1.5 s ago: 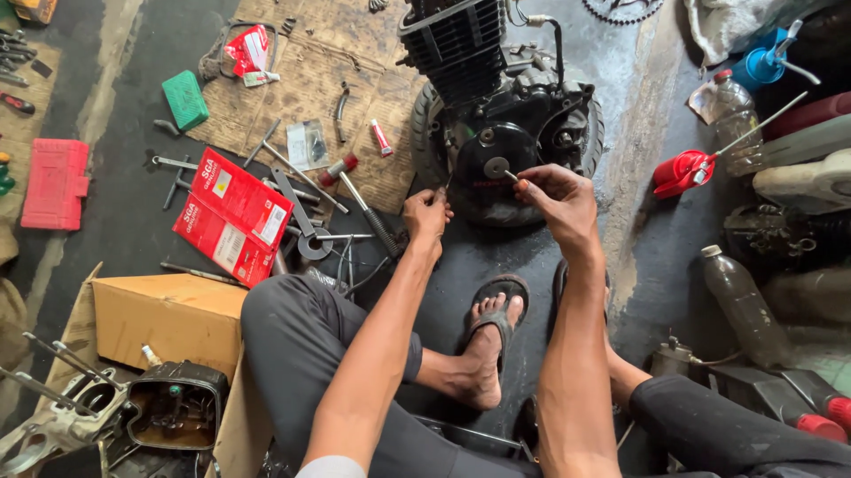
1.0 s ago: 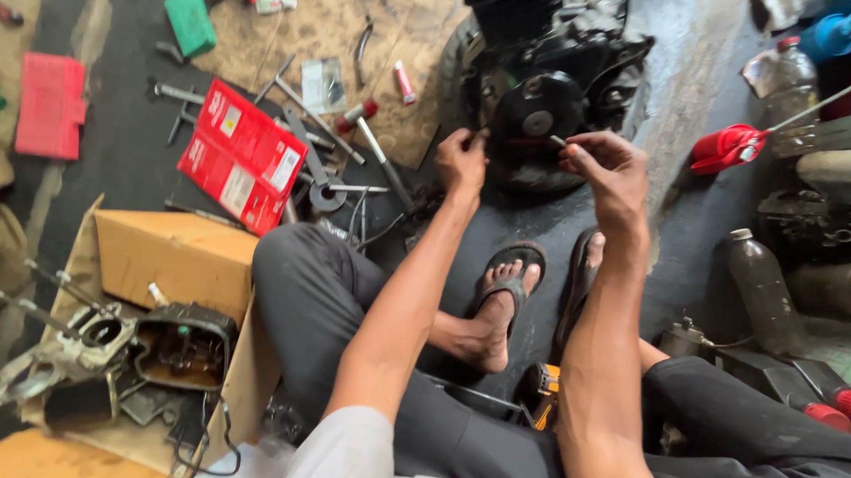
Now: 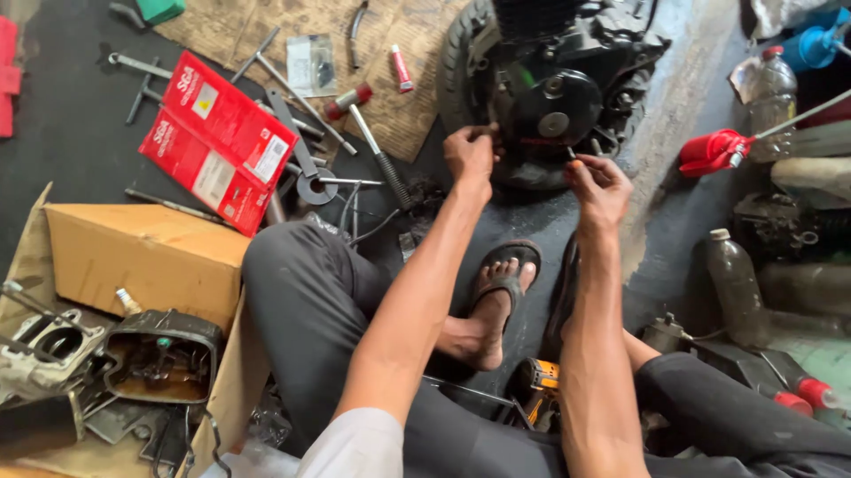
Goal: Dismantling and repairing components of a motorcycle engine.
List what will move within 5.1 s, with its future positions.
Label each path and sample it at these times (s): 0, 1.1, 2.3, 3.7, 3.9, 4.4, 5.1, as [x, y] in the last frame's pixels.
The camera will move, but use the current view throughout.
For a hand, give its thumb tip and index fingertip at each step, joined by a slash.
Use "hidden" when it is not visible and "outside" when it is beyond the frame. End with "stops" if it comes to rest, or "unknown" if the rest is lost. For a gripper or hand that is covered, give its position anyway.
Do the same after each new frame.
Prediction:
long steel bolt: [572, 154] [590, 94] [627, 78] [679, 76] [681, 75] [674, 97] [631, 96]
steel bolt: hidden hidden hidden [676, 70] [674, 71] [621, 58] hidden
left hand: [493, 126]/[497, 131] [574, 41]/[568, 27] [615, 59]/[635, 31] [653, 100]/[666, 87] [652, 99]/[665, 85] [620, 57]/[619, 52] [623, 67]/[624, 68]
right hand: [577, 162]/[578, 157] [595, 101]/[593, 98] [628, 91]/[629, 84] [665, 107]/[687, 96] [667, 107]/[690, 96] [671, 111]/[675, 106] [634, 107]/[636, 102]

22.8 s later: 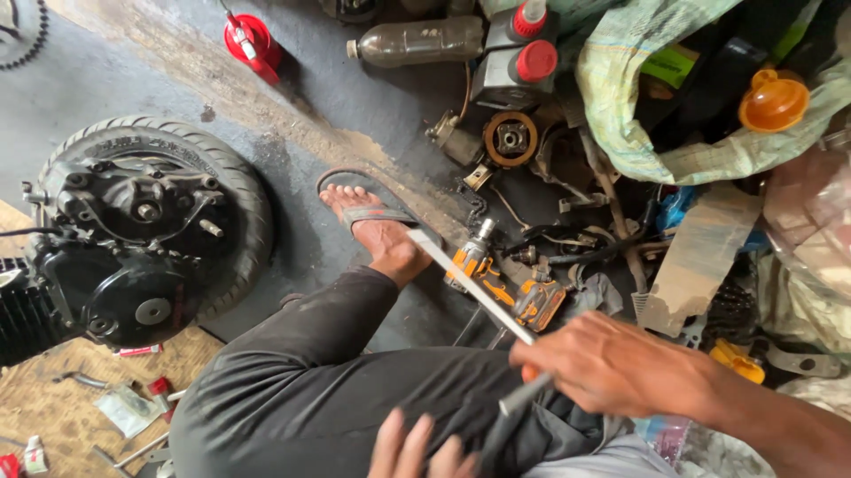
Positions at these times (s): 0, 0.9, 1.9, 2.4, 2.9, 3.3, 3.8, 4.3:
T-handle socket wrench: [489, 305] hidden outside outside [452, 455] outside stops
left hand: [486, 429]/[476, 408] outside outside unknown
right hand: [558, 369]/[528, 369] [479, 150]/[484, 137] [485, 166]/[493, 153] [491, 178]/[489, 168] [479, 166]/[491, 162] [490, 173]/[493, 167] [498, 170]/[507, 154] [491, 163]/[504, 163]

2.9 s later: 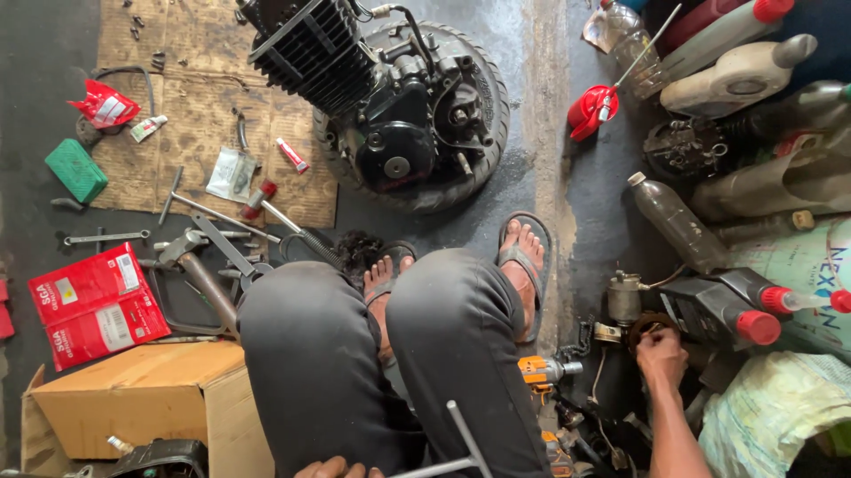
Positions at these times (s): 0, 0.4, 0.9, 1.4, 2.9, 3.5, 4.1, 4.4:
long steel bolt: hidden hidden hidden hidden [582, 242] [606, 284] [606, 256] [611, 258]
T-handle socket wrench: [463, 459] [454, 439] stops
left hand: [377, 472]/[368, 469] [369, 275]/[370, 246] [438, 103]/[426, 79] [439, 84]/[439, 76] [579, 254]/[596, 262] [607, 308]/[617, 312] [606, 275]/[609, 273] [611, 274]/[611, 274]
right hand: [646, 330]/[653, 338] [649, 344]/[653, 344] [658, 350]/[674, 350] [659, 341]/[663, 351] [653, 347]/[670, 343] [654, 337]/[678, 337] [673, 347]/[689, 349] [677, 352]/[689, 353]

